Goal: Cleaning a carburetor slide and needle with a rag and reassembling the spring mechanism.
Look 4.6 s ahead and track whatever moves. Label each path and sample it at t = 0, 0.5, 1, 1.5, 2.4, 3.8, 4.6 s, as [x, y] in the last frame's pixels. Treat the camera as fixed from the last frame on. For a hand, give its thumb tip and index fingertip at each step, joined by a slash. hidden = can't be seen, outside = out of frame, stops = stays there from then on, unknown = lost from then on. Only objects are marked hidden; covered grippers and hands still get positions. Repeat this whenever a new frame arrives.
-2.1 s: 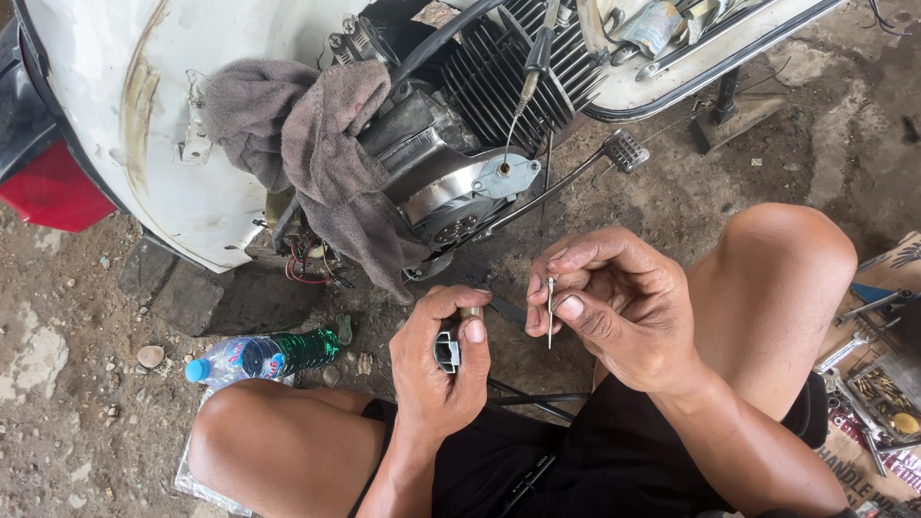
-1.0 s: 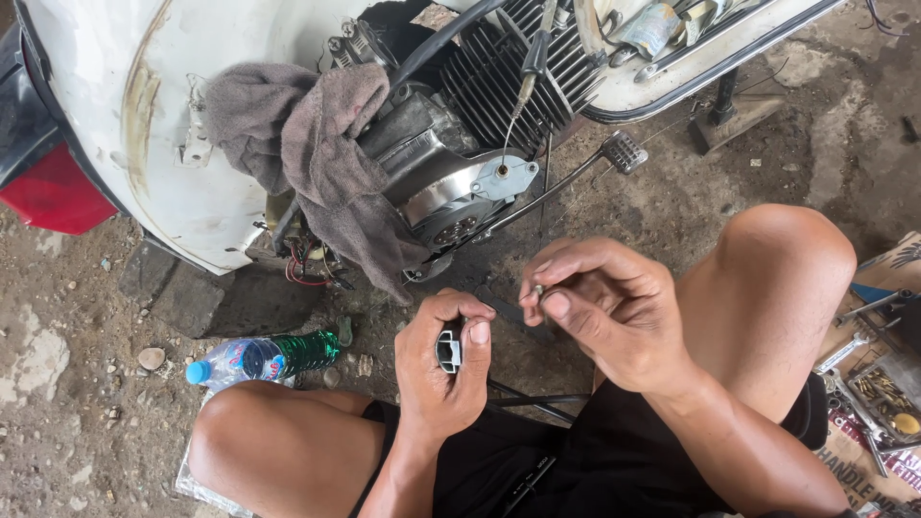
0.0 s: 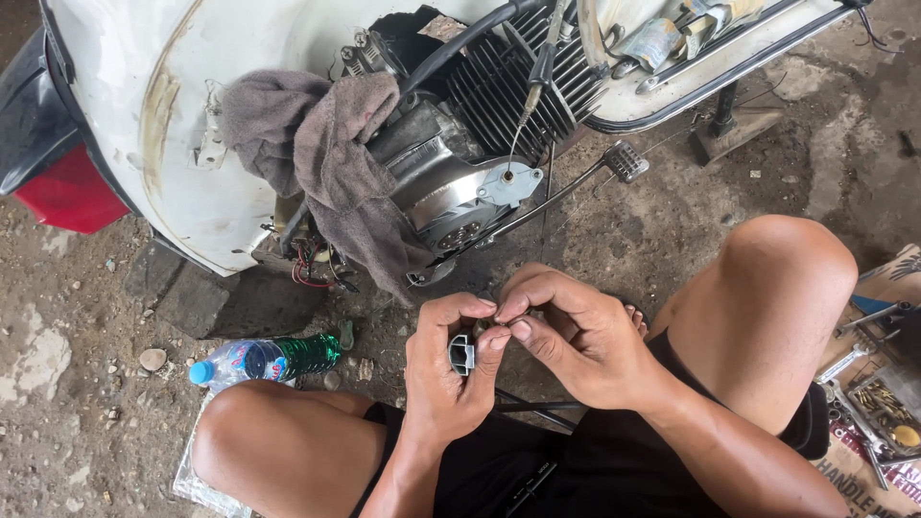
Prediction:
thin metal carburetor needle: [507, 317] [506, 317] [537, 339] [503, 357] hidden [518, 318] [511, 316]
silver carburetor slide: [462, 354] [462, 351] [489, 349] [497, 349] [487, 346] [549, 293] [548, 288]
left hand: [497, 335]/[481, 307] [498, 332]/[479, 312] [517, 326]/[495, 302] [515, 342]/[494, 301] [508, 332]/[484, 279] [471, 294]/[505, 277] [456, 287]/[477, 296]
right hand: [519, 328]/[501, 319] [522, 330]/[511, 308] [559, 341]/[565, 323] [518, 364]/[515, 351] [487, 369]/[482, 328] [567, 306]/[572, 276] [574, 290]/[575, 277]

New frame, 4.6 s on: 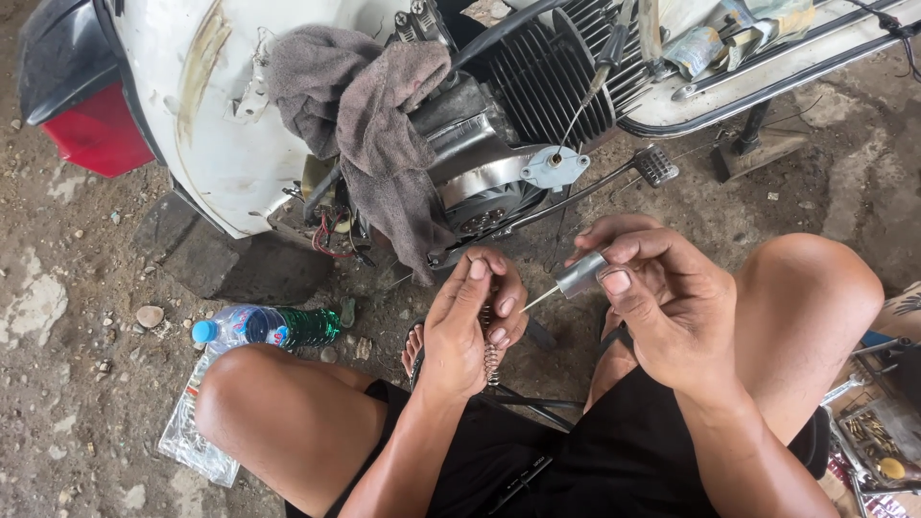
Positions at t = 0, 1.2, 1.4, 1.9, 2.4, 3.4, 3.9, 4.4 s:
thin metal carburetor needle: [540, 299] [554, 299] [551, 302] [555, 312] hidden hidden hidden hidden
silver carburetor slide: [581, 275] [581, 274] [577, 277] [581, 274] [646, 210] hidden hidden hidden
metal coil spring: [488, 342] [498, 359] [489, 323] [477, 332] [472, 271] hidden hidden hidden
carburetor top cap on throttle cable: [555, 167] [555, 167] [555, 167] [555, 167] [555, 167] [575, 115] [575, 100] [558, 93]
left hand: [484, 266]/[504, 278] [500, 304]/[477, 278] [483, 319]/[466, 276] [471, 278]/[484, 286] [510, 248]/[520, 222] [561, 156]/[564, 135] [553, 164]/[558, 155] [499, 166]/[511, 162]
right hand: [609, 279]/[609, 266] [569, 295]/[584, 258] [567, 299]/[581, 266] [569, 288]/[573, 262] [631, 224]/[613, 198] [574, 151]/[597, 94] [592, 116]/[618, 88] [567, 115]/[590, 116]

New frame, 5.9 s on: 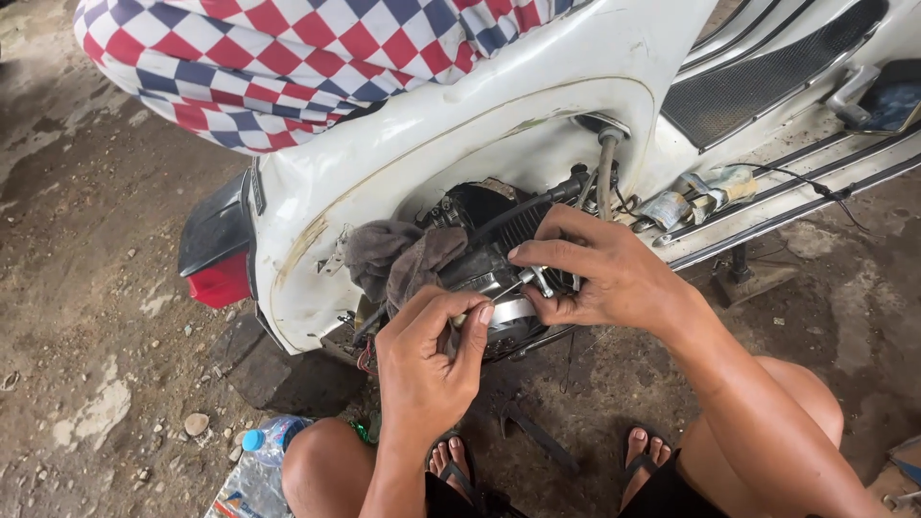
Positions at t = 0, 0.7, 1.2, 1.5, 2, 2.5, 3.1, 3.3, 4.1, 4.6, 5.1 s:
silver carburetor slide: hidden hidden [565, 265] [566, 255] [572, 252] [571, 254] [580, 254] [567, 260] [574, 262] [585, 261] [584, 262]
metal coil spring: hidden hidden [436, 288] [438, 292] [443, 296] [449, 295] [456, 301] [472, 288] [485, 273] [498, 274] [500, 272]
carburetor top cap on throttle cable: [537, 276] [535, 268] [535, 262] [536, 250] [540, 245] [540, 246] [547, 244] [537, 251] [540, 260] [552, 254] [552, 257]
left hand: [484, 309]/[488, 307] [411, 288]/[443, 295] [429, 291]/[388, 301] [429, 299]/[381, 318] [441, 307]/[399, 330] [449, 307]/[404, 327] [454, 316]/[409, 326] [472, 300]/[422, 322] [482, 281]/[435, 305] [494, 285]/[448, 312] [498, 279]/[452, 306]
right hand: [527, 284]/[515, 259] [511, 282]/[501, 254] [519, 263]/[512, 240] [519, 249]/[517, 226] [525, 245]/[525, 223] [524, 247]/[524, 224] [533, 245]/[533, 222] [519, 252]/[519, 229] [521, 276]/[523, 232] [532, 276]/[540, 232] [530, 278]/[538, 234]

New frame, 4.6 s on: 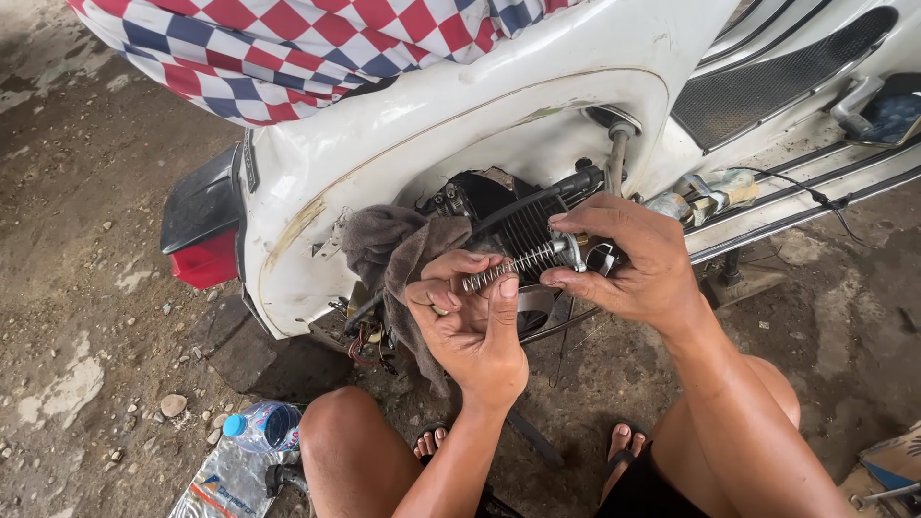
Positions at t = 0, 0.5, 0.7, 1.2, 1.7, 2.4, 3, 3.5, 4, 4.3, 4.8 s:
metal coil spring: [508, 268] [510, 265] [516, 265] [530, 269] [537, 267] [530, 272] [527, 272] [525, 272] [531, 261] [537, 266] [539, 274]
small brass spring collar: [439, 309] [445, 307] [447, 306] hidden hidden hidden hidden [459, 292] [454, 293] stops
carburetor top cap on throttle cable: [567, 250] [567, 253] [563, 258] [582, 269] [585, 269] hidden hidden hidden hidden hidden hidden
left hand: [504, 279]/[454, 305] [508, 273]/[459, 299] [517, 272]/[463, 297] [535, 284]/[479, 304] [517, 290]/[475, 312] [524, 283]/[478, 303] [544, 282]/[492, 298] [539, 285]/[487, 300] [522, 278]/[475, 293] [515, 274]/[474, 291] [528, 280]/[473, 296]
right hand: [545, 272]/[555, 226] [543, 274]/[553, 228] [541, 277]/[553, 231] [551, 266]/[545, 244] [555, 265]/[548, 243] [553, 276]/[533, 253] [546, 287]/[519, 260] [550, 278]/[526, 261] [565, 268]/[537, 250] [565, 269]/[543, 251] [564, 274]/[538, 257]

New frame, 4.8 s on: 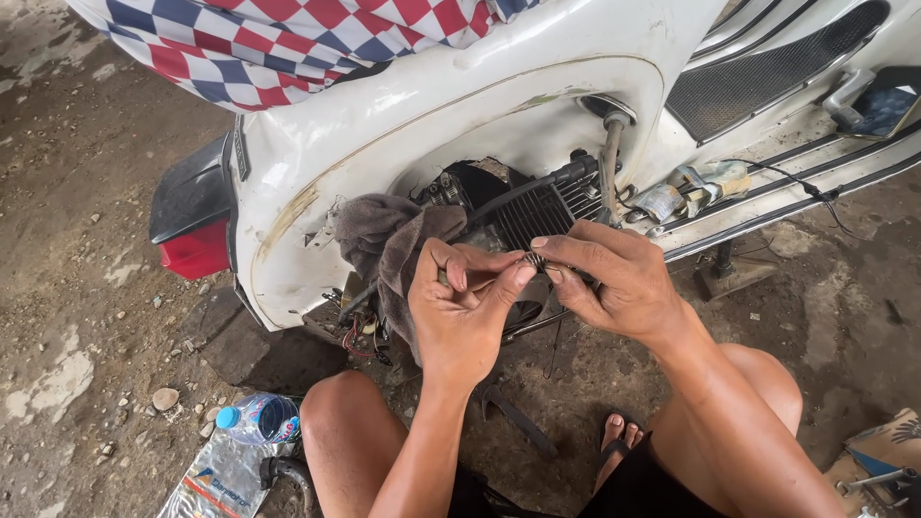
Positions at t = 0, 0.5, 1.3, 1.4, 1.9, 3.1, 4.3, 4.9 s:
silver carburetor slide: hidden hidden [598, 294] [603, 302] [609, 324] hidden hidden hidden
metal coil spring: [532, 260] [534, 267] [549, 282] [550, 284] [542, 305] [513, 304] [489, 263] hidden
small brass spring collar: [442, 276] hidden hidden hidden hidden [454, 332] [423, 276] hidden
carburetor top cap on throttle cable: hidden hidden [589, 273] [582, 271] [571, 280] [548, 286] hidden hidden
left hand: [521, 266]/[466, 283] [509, 271]/[452, 277] [512, 283]/[464, 279] [510, 289]/[461, 286] [507, 320]/[473, 339] [475, 312]/[464, 339] [466, 263]/[441, 283] [465, 262]/[439, 279]
right hand: [558, 260]/[531, 244] [561, 265]/[536, 253] [554, 303]/[548, 239] [551, 323]/[557, 228] [611, 344]/[598, 307] [528, 399]/[507, 375] [501, 269]/[488, 257] [516, 270]/[503, 255]

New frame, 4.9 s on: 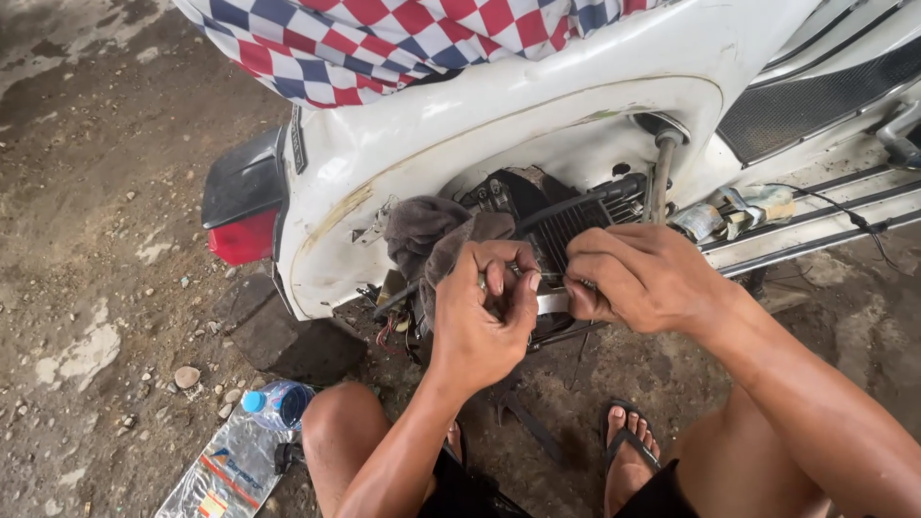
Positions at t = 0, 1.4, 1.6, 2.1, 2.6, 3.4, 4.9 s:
silver carburetor slide: hidden [548, 324] [550, 318] [547, 317] [557, 325] [557, 318] [565, 315]
metal coil spring: hidden [664, 280] [661, 283] [644, 285] [634, 284] [611, 272] [615, 283]
small brass spring collar: hidden [556, 261] [567, 261] [562, 254] [589, 268] [588, 262] [591, 274]
left hand: [522, 271]/[497, 286] [564, 268]/[565, 250] [568, 268]/[585, 241] [559, 262]/[571, 245] [584, 277]/[585, 251] [566, 258]/[570, 262] [564, 266]/[579, 268]
right hand: [574, 283]/[561, 267] [639, 263]/[637, 260] [637, 268]/[635, 264] [624, 271]/[619, 270] [615, 267]/[609, 266] [611, 276]/[616, 273] [582, 283]/[569, 256]

